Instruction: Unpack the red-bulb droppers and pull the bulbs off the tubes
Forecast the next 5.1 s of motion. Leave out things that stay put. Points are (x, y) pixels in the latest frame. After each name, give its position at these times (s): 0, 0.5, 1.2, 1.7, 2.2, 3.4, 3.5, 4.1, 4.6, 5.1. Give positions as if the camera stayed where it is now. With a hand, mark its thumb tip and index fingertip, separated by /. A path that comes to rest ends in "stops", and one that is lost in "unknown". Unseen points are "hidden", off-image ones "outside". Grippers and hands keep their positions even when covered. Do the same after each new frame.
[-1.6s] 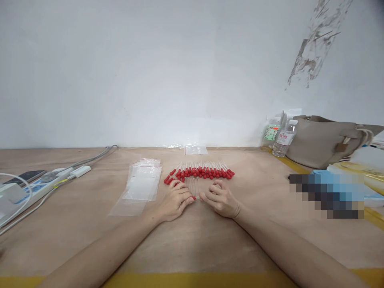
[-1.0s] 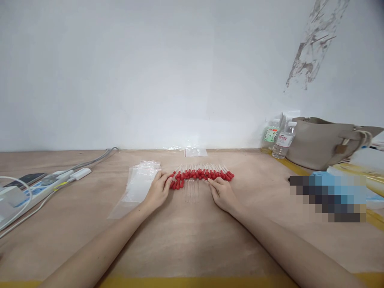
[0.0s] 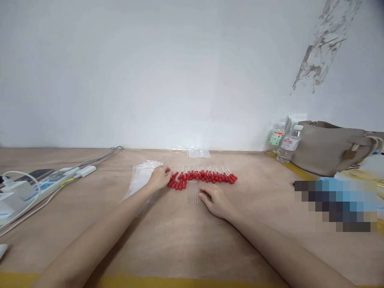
red rubber bulb: (175, 175) (175, 174) (190, 182) (197, 191) (200, 195) (188, 191) (184, 183) (172, 178) hidden hidden
clear glass dropper tube: (181, 170) (182, 169) (203, 177) (209, 191) (208, 196) (213, 191) (211, 186) (204, 188) (203, 193) (203, 193)
left hand: (172, 171)/(171, 173) (176, 171)/(172, 175) (188, 183)/(191, 183) (196, 192)/(197, 192) (202, 197)/(204, 193) (189, 193)/(191, 195) (184, 182)/(186, 184) (173, 179)/(172, 177) (174, 172)/(173, 175) (182, 172)/(178, 176)
right hand: (201, 194)/(197, 193) (200, 195)/(199, 199) (213, 183)/(207, 184) (207, 196)/(204, 191) (206, 197)/(204, 195) (217, 193)/(212, 192) (216, 189)/(212, 187) (209, 190)/(206, 188) (205, 190)/(204, 188) (210, 188)/(211, 195)

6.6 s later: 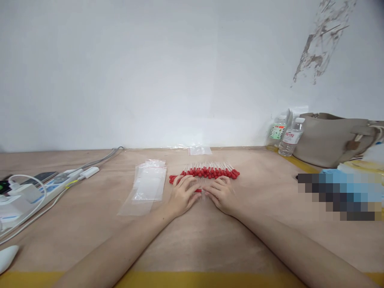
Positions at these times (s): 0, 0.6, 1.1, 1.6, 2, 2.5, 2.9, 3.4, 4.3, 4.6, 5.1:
red rubber bulb: (198, 190) (199, 195) (180, 176) (168, 175) (170, 177) hidden hidden hidden hidden hidden hidden
clear glass dropper tube: (207, 190) (207, 195) (212, 183) (208, 188) (207, 190) (207, 190) hidden hidden hidden hidden hidden
red rubber bulb: hidden hidden hidden (183, 174) (183, 174) (184, 173) (179, 168) (191, 185) (198, 197) (197, 197) (168, 170)
clear glass dropper tube: hidden hidden hidden hidden (187, 167) (188, 166) (186, 159) (205, 176) (207, 197) (206, 197) (215, 182)
left hand: (199, 193)/(200, 188) (201, 196)/(200, 196) (180, 178)/(184, 176) (170, 172)/(169, 175) (168, 169)/(169, 173) (191, 174)/(186, 175) (179, 170)/(178, 173) (188, 187)/(189, 186) (201, 198)/(199, 197) (198, 197)/(195, 200) (168, 172)/(168, 166)
right hand: (207, 192)/(203, 189) (207, 196)/(205, 196) (218, 185)/(212, 182) (212, 188)/(209, 188) (209, 189)/(206, 186) (219, 187)/(211, 183) (212, 195)/(208, 186) (216, 186)/(212, 176) (206, 199)/(205, 199) (210, 198)/(207, 196) (222, 187)/(217, 183)

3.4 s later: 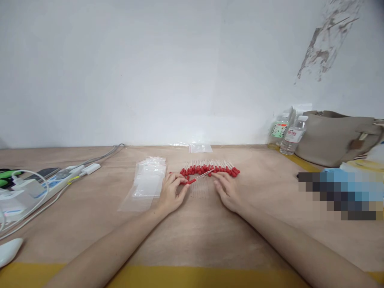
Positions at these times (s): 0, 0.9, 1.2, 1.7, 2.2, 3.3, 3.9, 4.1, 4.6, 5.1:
red rubber bulb: (190, 182) (198, 194) (197, 195) (168, 168) (169, 172) hidden hidden hidden hidden hidden
clear glass dropper tube: (205, 174) (206, 195) (205, 195) (214, 180) (207, 186) (208, 187) hidden hidden hidden hidden
red rubber bulb: hidden hidden hidden (183, 172) (183, 172) (183, 172) (188, 188) (192, 190) (196, 192) (197, 194)
clear glass dropper tube: hidden hidden hidden hidden hidden (187, 165) (202, 187) (204, 189) (205, 192) (206, 194)
left hand: (188, 185)/(189, 183) (201, 196)/(199, 195) (197, 194)/(194, 198) (168, 169)/(168, 164) (168, 169)/(166, 170) (185, 168)/(182, 166) (190, 190)/(189, 188) (194, 192)/(193, 189) (197, 195)/(199, 192) (198, 196)/(199, 194)
right hand: (216, 184)/(212, 174) (205, 197)/(205, 197) (209, 196)/(206, 194) (222, 185)/(217, 182) (209, 186)/(208, 185) (213, 184)/(212, 183) (207, 193)/(205, 184) (205, 193)/(201, 186) (203, 194)/(203, 195) (206, 196)/(205, 195)

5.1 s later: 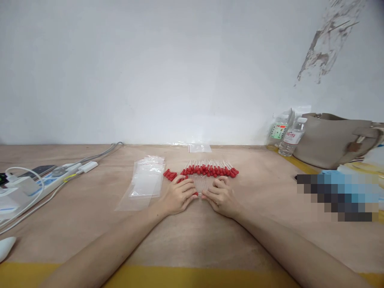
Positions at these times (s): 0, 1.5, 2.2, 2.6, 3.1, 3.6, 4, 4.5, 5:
red rubber bulb: (196, 194) (168, 168) hidden hidden hidden hidden hidden hidden hidden
clear glass dropper tube: (205, 194) (208, 184) (208, 187) hidden hidden hidden hidden hidden hidden
red rubber bulb: hidden (184, 172) (185, 169) (188, 168) (195, 188) (196, 192) (199, 194) (178, 174) (168, 167)
clear glass dropper tube: hidden hidden hidden (192, 162) (206, 181) (208, 192) (207, 195) (213, 180) (211, 183)
left hand: (196, 196)/(197, 194) (168, 170)/(166, 169) (188, 169)/(184, 169) (191, 163)/(186, 169) (193, 191)/(191, 191) (200, 195)/(200, 188) (201, 196)/(200, 196) (178, 175)/(181, 174) (168, 168)/(164, 167)
right hand: (204, 196)/(203, 195) (212, 185)/(208, 183) (211, 186)/(207, 178) (219, 183)/(213, 173) (209, 193)/(207, 178) (206, 193)/(205, 192) (206, 196)/(206, 198) (219, 182)/(213, 180) (216, 184)/(212, 183)

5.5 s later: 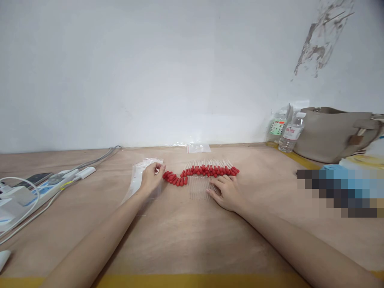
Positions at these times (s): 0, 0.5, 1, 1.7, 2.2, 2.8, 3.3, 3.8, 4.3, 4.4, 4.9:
red rubber bulb: (183, 174) (183, 173) (184, 172) (194, 190) (197, 194) (198, 197) (196, 199) (170, 171) (174, 177) (175, 177) hidden
clear glass dropper tube: hidden hidden (186, 164) (205, 191) (205, 195) (207, 197) (207, 199) (217, 180) (214, 186) stops
left hand: (165, 166)/(163, 170) (183, 167)/(178, 171) (181, 165)/(177, 167) (195, 192)/(194, 191) (198, 196)/(198, 194) (198, 199)/(199, 197) (194, 198)/(196, 198) (168, 176)/(172, 168) (176, 180)/(177, 179) (177, 180)/(177, 179) (182, 171)/(180, 173)
right hand: (208, 190)/(209, 184) (214, 183)/(211, 179) (220, 180)/(216, 177) (209, 193)/(203, 189) (204, 196)/(204, 197) (209, 198)/(206, 197) (215, 197)/(209, 196) (224, 182)/(221, 183) (216, 185)/(214, 184) (214, 187)/(213, 184) (211, 191)/(212, 181)

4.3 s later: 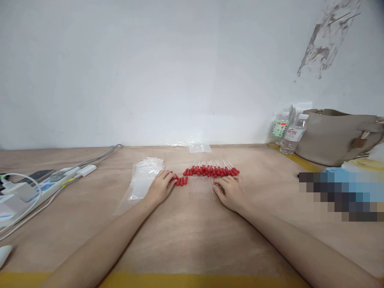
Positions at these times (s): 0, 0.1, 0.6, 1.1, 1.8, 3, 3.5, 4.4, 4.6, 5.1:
red rubber bulb: hidden (186, 172) (186, 172) (186, 171) (197, 190) (201, 197) (200, 199) (201, 200) (201, 201) (198, 200)
clear glass dropper tube: hidden hidden hidden (189, 164) (209, 189) (211, 197) (211, 199) stops
left hand: (176, 179)/(177, 179) (177, 180)/(177, 179) (183, 171)/(180, 173) (187, 170)/(182, 170) (194, 194)/(194, 194) (202, 199)/(202, 198) (203, 201)/(202, 202) (202, 201)/(202, 203) (202, 201)/(200, 205) (200, 202)/(197, 206)
right hand: (216, 186)/(214, 184) (214, 187)/(213, 184) (211, 192)/(212, 181) (214, 190)/(216, 179) (213, 198)/(211, 187) (211, 198)/(211, 198) (212, 201)/(209, 200) (208, 201)/(213, 206) (211, 201)/(211, 202) (216, 201)/(211, 200)

